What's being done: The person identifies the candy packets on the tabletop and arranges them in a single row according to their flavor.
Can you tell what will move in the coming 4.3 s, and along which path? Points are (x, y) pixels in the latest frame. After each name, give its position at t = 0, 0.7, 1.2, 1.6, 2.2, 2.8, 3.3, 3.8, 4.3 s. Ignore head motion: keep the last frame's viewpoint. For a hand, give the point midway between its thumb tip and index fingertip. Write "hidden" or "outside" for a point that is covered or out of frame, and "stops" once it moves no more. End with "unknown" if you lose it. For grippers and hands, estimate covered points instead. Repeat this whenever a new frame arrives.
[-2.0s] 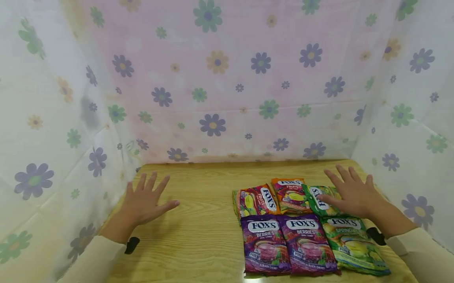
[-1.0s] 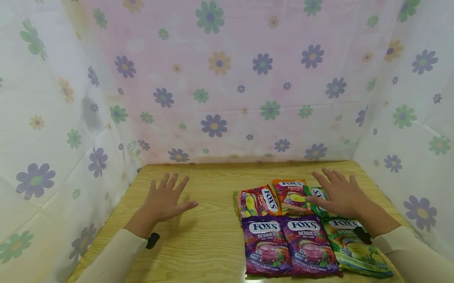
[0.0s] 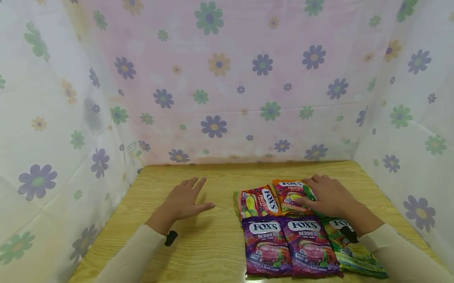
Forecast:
left hand: (205, 191) (215, 192) (221, 194) (225, 195) (232, 195) (239, 196) stops
right hand: (294, 190) (285, 194) (279, 199) (275, 202) (273, 206) (270, 208) (272, 205) (276, 201) (270, 195)

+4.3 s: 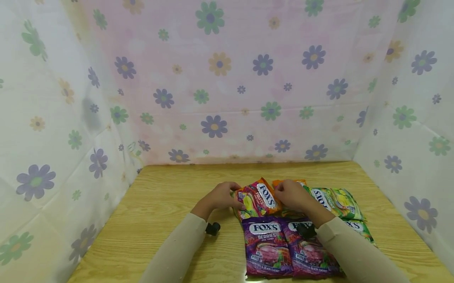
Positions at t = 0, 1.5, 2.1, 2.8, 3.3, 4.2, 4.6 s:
orange Fox's Fruits candy packet: (257, 200) (247, 190) (242, 184) (235, 177) (230, 176) (223, 180) (223, 184)
left hand: (239, 198) (233, 189) (227, 183) (219, 180) (212, 180) (206, 182) (206, 185)
right hand: (271, 196) (259, 182) (254, 173) (247, 170) (243, 169) (236, 179) (235, 182)

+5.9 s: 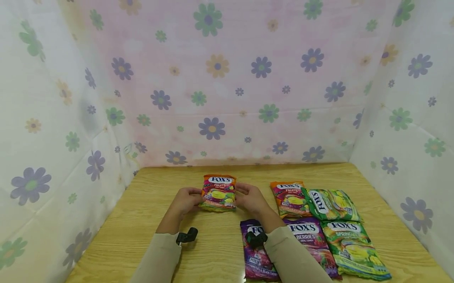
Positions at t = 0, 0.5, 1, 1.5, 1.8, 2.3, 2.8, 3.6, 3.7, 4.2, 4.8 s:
orange Fox's Fruits candy packet: (219, 193) (209, 191) (193, 192) (182, 192) (176, 192) stops
left hand: (200, 195) (191, 193) (174, 193) (162, 194) (155, 195) (152, 194) (152, 195) (153, 189) (154, 189) (167, 185) (180, 183)
right hand: (229, 192) (220, 189) (203, 190) (192, 191) (185, 192) (181, 193) (180, 195) (181, 193) (181, 192) (184, 188) (202, 181)

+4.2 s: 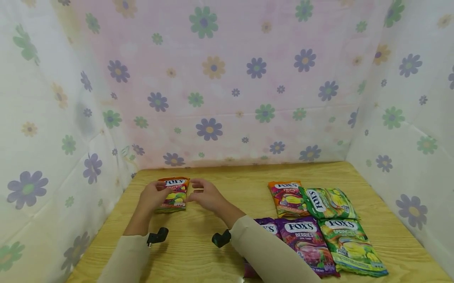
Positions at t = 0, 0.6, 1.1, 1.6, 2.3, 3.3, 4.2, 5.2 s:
left hand: (165, 186) (177, 184) (189, 186) (202, 186) (221, 189) (249, 189) (250, 189) (253, 194)
right hand: (182, 189) (200, 182) (216, 181) (234, 184) (266, 180) (291, 182) (288, 190) (280, 190)

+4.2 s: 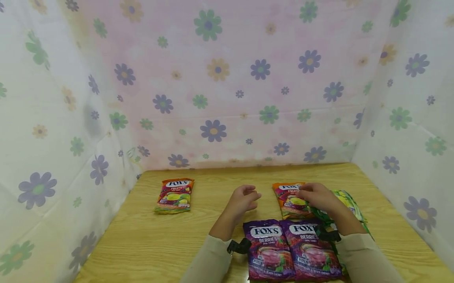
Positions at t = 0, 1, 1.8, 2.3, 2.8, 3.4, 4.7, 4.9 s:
orange Fox's Fruits candy packet: (292, 200) (284, 200) (285, 201) (285, 200) (282, 201) (281, 199) (264, 190) (261, 188)
left hand: (254, 190) (257, 195) (261, 195) (259, 191) (260, 192) (259, 191) (241, 183) (238, 182)
right hand: (293, 191) (285, 191) (290, 192) (291, 190) (289, 190) (289, 187) (274, 179) (270, 178)

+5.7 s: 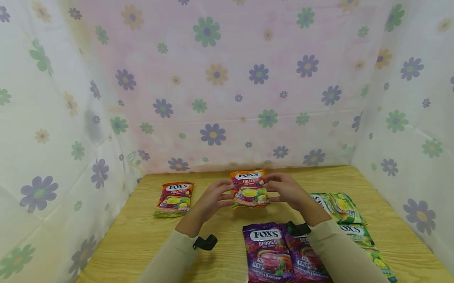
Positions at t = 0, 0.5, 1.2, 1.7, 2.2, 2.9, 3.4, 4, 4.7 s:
orange Fox's Fruits candy packet: (249, 189) (242, 188) (234, 186) (227, 186) (219, 186) (212, 188) (208, 190) (207, 194) (207, 195)
left hand: (228, 184) (221, 184) (212, 181) (205, 180) (196, 178) (189, 182) (185, 183) stops
right hand: (260, 181) (253, 181) (243, 178) (236, 179) (228, 180) (220, 180) (216, 181) (213, 185) (212, 187)

